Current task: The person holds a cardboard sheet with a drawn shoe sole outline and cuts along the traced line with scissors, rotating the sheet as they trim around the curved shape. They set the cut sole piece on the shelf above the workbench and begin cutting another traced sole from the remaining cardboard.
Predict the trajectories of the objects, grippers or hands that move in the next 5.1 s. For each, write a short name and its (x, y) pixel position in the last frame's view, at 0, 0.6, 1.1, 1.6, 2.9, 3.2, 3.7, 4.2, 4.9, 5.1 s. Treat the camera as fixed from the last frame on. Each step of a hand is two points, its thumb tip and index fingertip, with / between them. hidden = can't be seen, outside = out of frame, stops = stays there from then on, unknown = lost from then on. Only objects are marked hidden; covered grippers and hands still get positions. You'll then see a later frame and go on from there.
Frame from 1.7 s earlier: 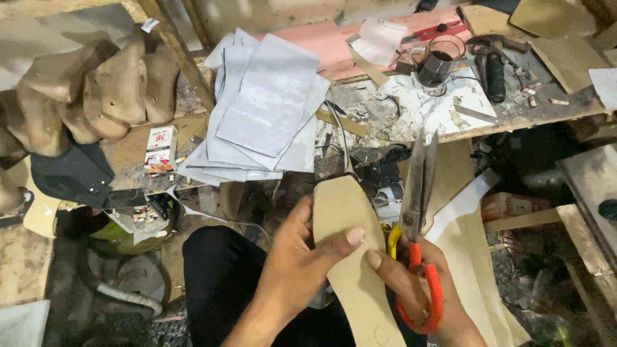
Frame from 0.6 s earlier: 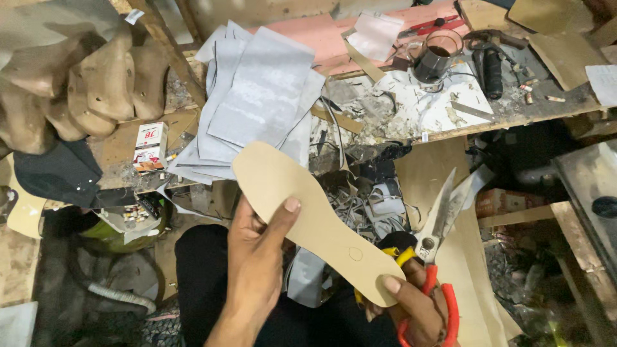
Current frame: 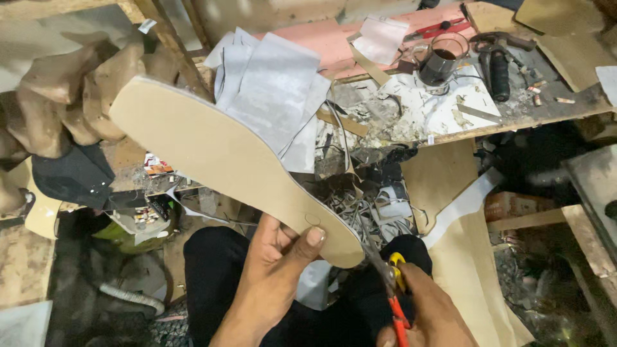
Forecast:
tan cardboard shoe sole with grey backing: (236, 169) (306, 152) (346, 268) (348, 246) (339, 199) (350, 158) (352, 179) (332, 167) (301, 168) (281, 175)
scissors with red and yellow handles: (388, 281) (400, 268) (426, 253) (417, 269) (468, 252) (424, 247) (386, 245) (372, 264) (373, 109) (371, 108)
left hand: (319, 233)/(314, 206) (331, 231)/(321, 198) (340, 215)/(323, 159) (353, 240)/(354, 220) (296, 181)/(277, 149) (322, 226)/(311, 195) (347, 249)/(341, 226) (345, 242)/(339, 208) (280, 238)/(306, 208) (287, 229)/(297, 195)
right hand: (386, 323)/(396, 260) (381, 302)/(400, 269) (400, 285)/(414, 248) (402, 309)/(420, 246) (440, 293)/(474, 261) (402, 278)/(407, 254) (353, 266)/(362, 252) (355, 272)/(361, 248) (379, 114)/(391, 100) (380, 119)/(382, 101)

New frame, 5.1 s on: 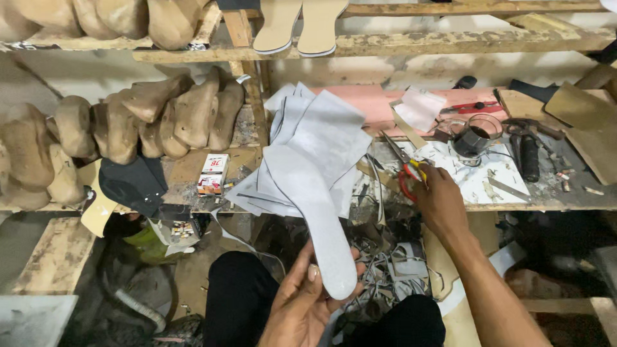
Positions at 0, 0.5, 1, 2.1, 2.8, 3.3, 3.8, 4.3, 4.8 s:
tan cardboard shoe sole with grey backing: (315, 212) (360, 209) (370, 216) (363, 202) (383, 207) (351, 217) (349, 212) (362, 221) (361, 260)
scissors with red and yellow handles: (407, 166) (418, 172) stops
left hand: (315, 265)/(325, 234) (376, 268)/(365, 235) (380, 275)/(371, 246) (359, 260)/(370, 232) (358, 272)/(379, 259) (378, 276)/(369, 235) (358, 237)/(376, 252) (361, 230)/(382, 219) (319, 197)/(342, 187)
right hand: (412, 176)/(415, 161) (390, 303)/(390, 286) (396, 304)/(400, 301) (409, 316)/(411, 309) (397, 299)/(409, 274) (387, 308)/(395, 282) (376, 312)/(371, 297) (384, 311)/(381, 291) (413, 307)/(409, 296)

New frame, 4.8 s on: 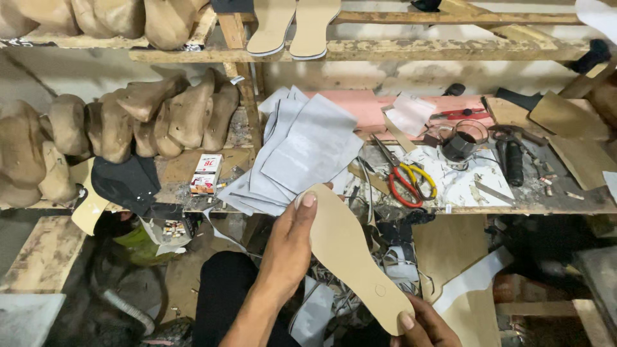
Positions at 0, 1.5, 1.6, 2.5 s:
tan cardboard shoe sole with grey backing: (351, 260) (357, 27) stops
scissors with red and yellow handles: (402, 173) (397, 172) (394, 174) (494, 263)
left hand: (310, 196)/(333, 188) (341, 273)/(331, 273) unknown
right hand: (402, 309)/(399, 298) (389, 192)/(403, 173) (387, 195)/(402, 175) (508, 275)/(474, 266)

